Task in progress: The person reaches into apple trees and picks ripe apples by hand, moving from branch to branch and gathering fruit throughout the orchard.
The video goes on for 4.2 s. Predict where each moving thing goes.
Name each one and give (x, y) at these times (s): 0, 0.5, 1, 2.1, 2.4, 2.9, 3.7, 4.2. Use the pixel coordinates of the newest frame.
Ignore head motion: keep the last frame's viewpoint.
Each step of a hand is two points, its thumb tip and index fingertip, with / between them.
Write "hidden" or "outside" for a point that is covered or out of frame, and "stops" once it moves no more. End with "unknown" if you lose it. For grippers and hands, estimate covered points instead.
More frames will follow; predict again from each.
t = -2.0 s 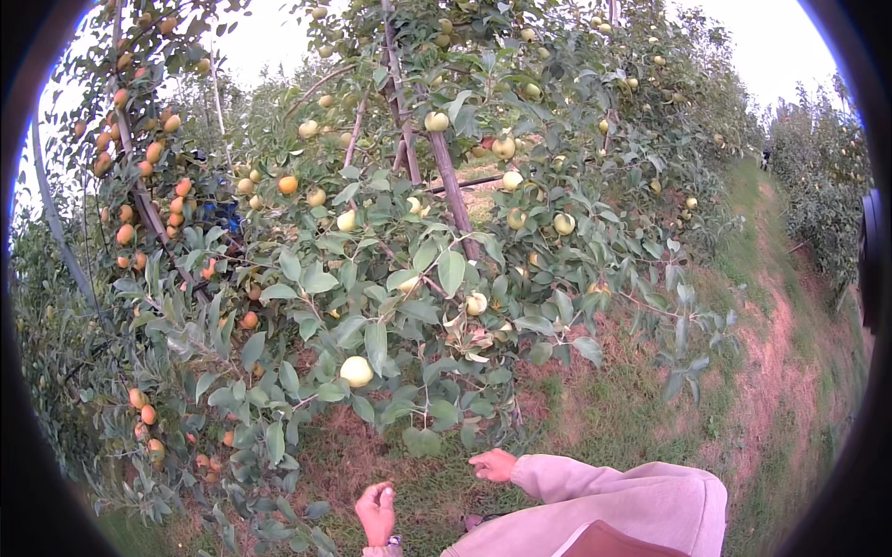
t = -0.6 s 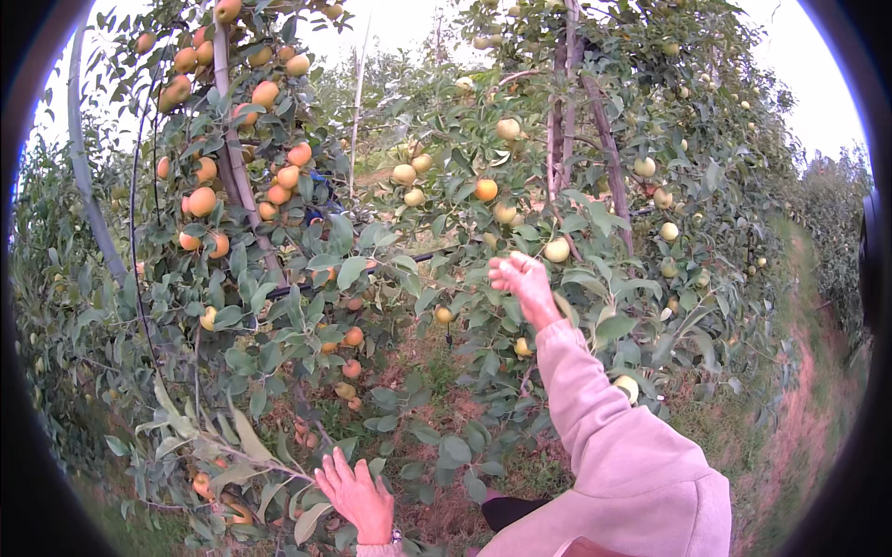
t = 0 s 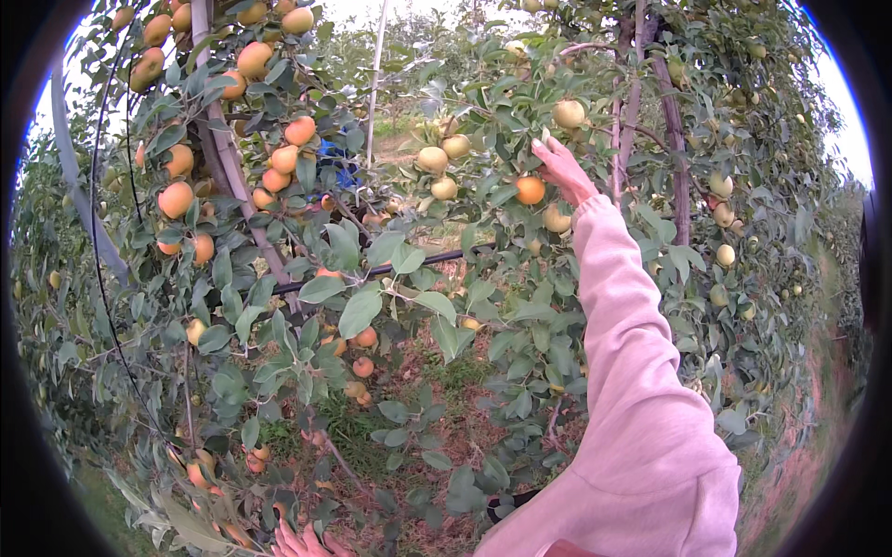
long leafy apple branch: (202, 532) hidden hidden outside hidden hidden hidden hidden
leafy twig with a single orange apple: (530, 189) (540, 171) (572, 187) (537, 191) (537, 191) (537, 191) (537, 191) (550, 195)
left hand: (328, 535)/(306, 526) (321, 545)/(296, 535) (332, 543)/(311, 535) (394, 544)/(365, 535) outside outside (358, 420)/(361, 416) (347, 443)/(349, 428)
right hand: (537, 140)/(539, 136) (570, 115)/(554, 113) (582, 124)/(566, 120) (488, 435)/(479, 426) (451, 432)/(444, 424) (391, 341)/(390, 334) (566, 228)/(554, 219) (597, 228)/(574, 210)

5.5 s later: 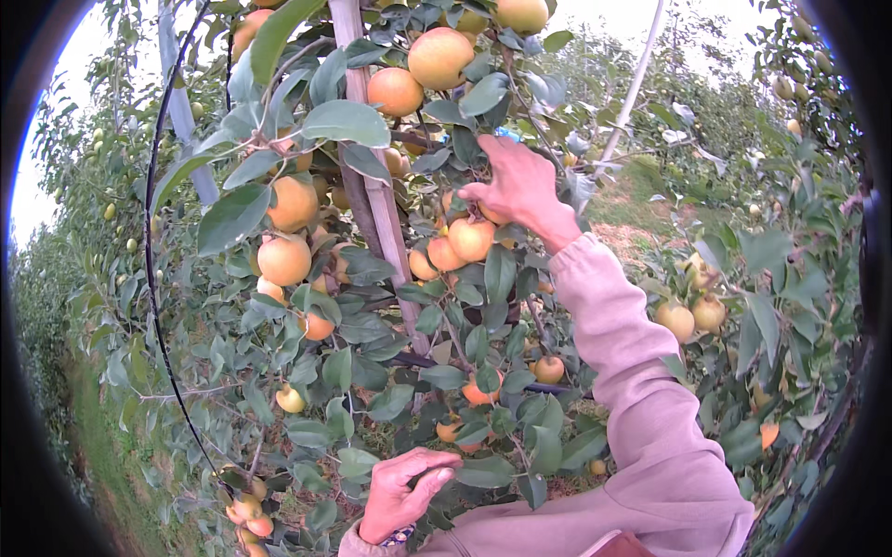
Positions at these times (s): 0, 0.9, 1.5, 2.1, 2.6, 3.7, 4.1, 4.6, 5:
handful of green apple leaves: hidden (497, 145) (494, 146) (492, 135) (491, 125) (500, 155) (509, 149) (505, 179) (502, 201)
left hand: (446, 471)/(453, 459) (435, 427)/(440, 419) (474, 176)/(463, 152) (468, 175)/(465, 167) (466, 176)/(462, 167) (440, 175)/(445, 167) (443, 172)/(445, 176) (433, 191)/(435, 174) (439, 192)/(435, 197)
right hand: (472, 191)/(488, 149) (501, 174)/(487, 144) (502, 171)/(488, 144) (478, 147)/(476, 117) (472, 140)/(473, 123) (489, 179)/(480, 139) (500, 163)/(495, 127) (526, 201)/(531, 171) (487, 229)/(514, 182)

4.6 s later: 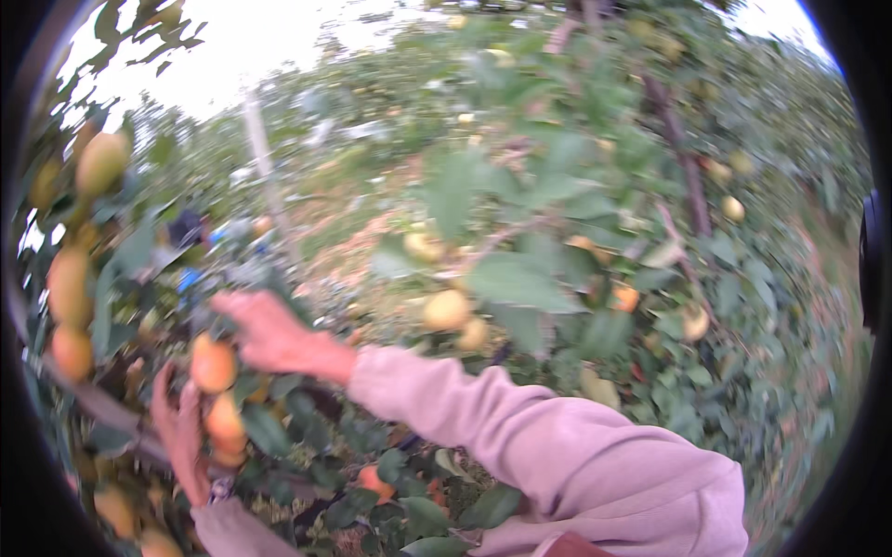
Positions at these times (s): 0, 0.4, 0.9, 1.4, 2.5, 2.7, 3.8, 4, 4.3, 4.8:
handful of green apple leaves: (213, 324) (229, 343) (245, 353) (246, 363) (275, 392) (291, 397) (272, 401) (270, 364) (261, 378) (261, 358)
left hand: (181, 383)/(171, 363) (187, 376)/(189, 381) (187, 388)/(187, 383) (186, 406)/(185, 396) (210, 395)/(212, 392) (210, 395)/(212, 393) (206, 399)/(209, 396) (207, 401)/(211, 400) (214, 394)/(211, 396) (176, 379)/(174, 375)
right hand: (240, 331)/(220, 302) (241, 378)/(225, 316) (263, 364)/(242, 334) (247, 375)/(229, 340) (269, 412)/(262, 388) (293, 411)/(279, 397) (308, 422)/(288, 416) (280, 407)/(262, 390) (279, 412)/(265, 405) (273, 406)/(255, 387)

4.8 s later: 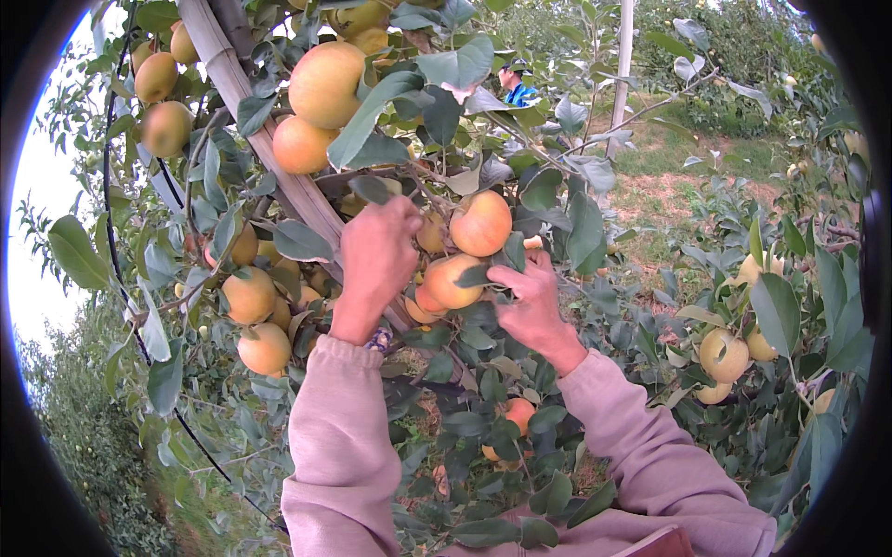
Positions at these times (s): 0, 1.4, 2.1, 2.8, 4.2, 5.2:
handful of green apple leaves: (513, 253) (508, 217) (486, 163) (523, 388) hidden hidden
handful of green apple leaves: hidden hidden hidden hidden (396, 56) (341, 22)
left hand: (408, 223)/(408, 218) (411, 211)/(423, 207) (427, 215)/(431, 204) (440, 212)/(437, 184) (504, 106)/(508, 107) (501, 111)/(492, 98)
right hand: (490, 302)/(488, 276) (500, 247)/(499, 218) (456, 194)/(452, 166) (567, 426)/(546, 404) (423, 32)/(402, 38) (363, 21)/(340, 14)

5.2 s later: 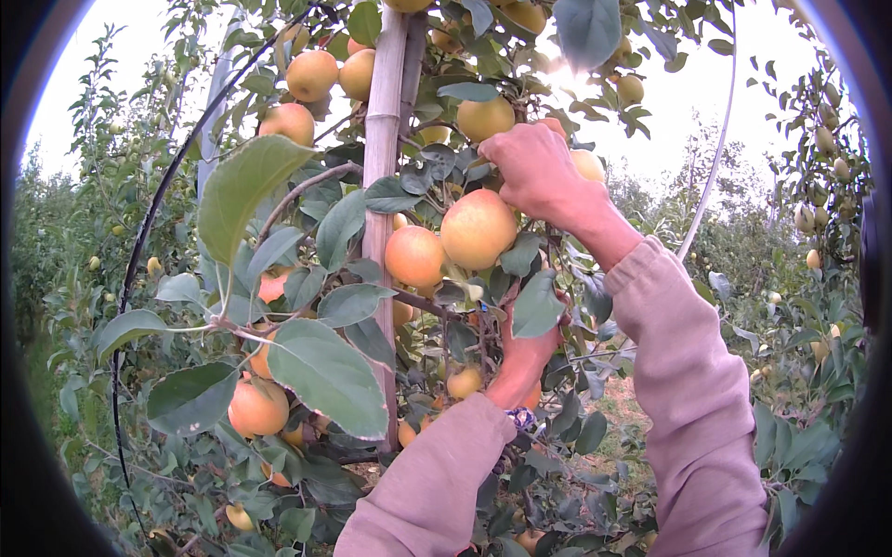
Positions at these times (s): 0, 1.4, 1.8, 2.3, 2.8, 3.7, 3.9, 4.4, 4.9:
handful of green apple leaves: (491, 167) (519, 64) (530, 68) (541, 94) (510, 77) (486, 59) (498, 61) (645, 99) (534, 83)
left hand: (564, 301)/(559, 288) (561, 306)/(558, 297) (556, 311)/(556, 304) (558, 302)/(554, 301) (556, 310)/(557, 304) (546, 306)/(546, 302) (549, 310)/(549, 304) (539, 312)/(545, 310) (502, 326)/(511, 318)
right hand: (508, 179)/(494, 160) (519, 94)/(521, 84) (528, 94)/(524, 82) (543, 103)/(523, 83) (511, 90)/(515, 66) (492, 76)/(492, 60) (499, 62)/(501, 63) (650, 78)/(644, 85) (520, 97)/(524, 83)

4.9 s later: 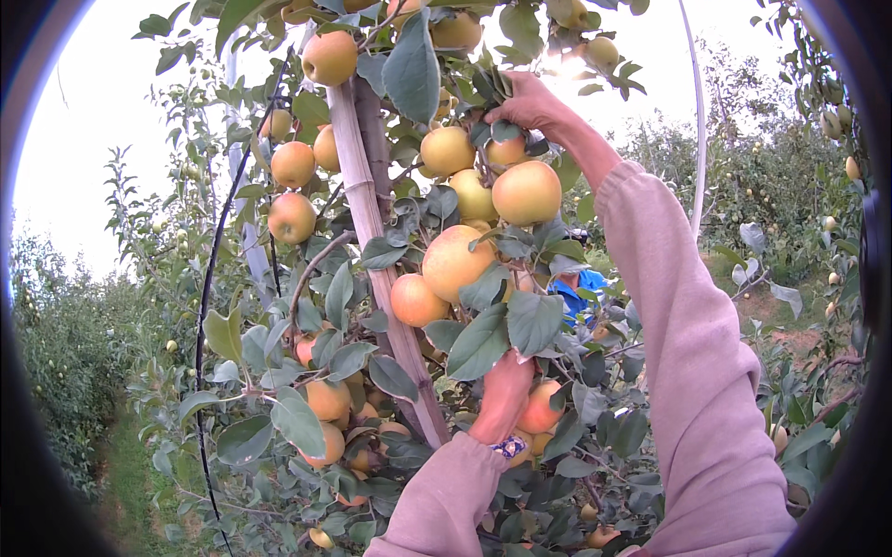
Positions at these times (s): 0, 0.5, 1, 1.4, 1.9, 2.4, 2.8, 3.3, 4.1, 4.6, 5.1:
handful of green apple leaves: (491, 92) (584, 99) (539, 140) (557, 160) (519, 137) hidden hidden hidden (531, 220) stops
left hand: (526, 339)/(533, 329) (519, 339)/(527, 329) (509, 330)/(518, 325) (508, 325)/(515, 320) (514, 326)/(521, 317) (492, 325)/(500, 321) (506, 326)/(514, 322) (510, 327)/(513, 319) (513, 328)/(517, 321) (505, 328)/(510, 322) (514, 325)/(517, 320)
right hand: (481, 112)/(483, 95) (559, 111)/(558, 110) (525, 167)/(528, 150) (540, 179)/(542, 173) (505, 147)/(514, 141) (476, 133)/(459, 95) (489, 147)/(473, 119) (514, 170)/(496, 142) (510, 212)/(498, 175) (501, 210)/(495, 160) (500, 208)/(495, 175)

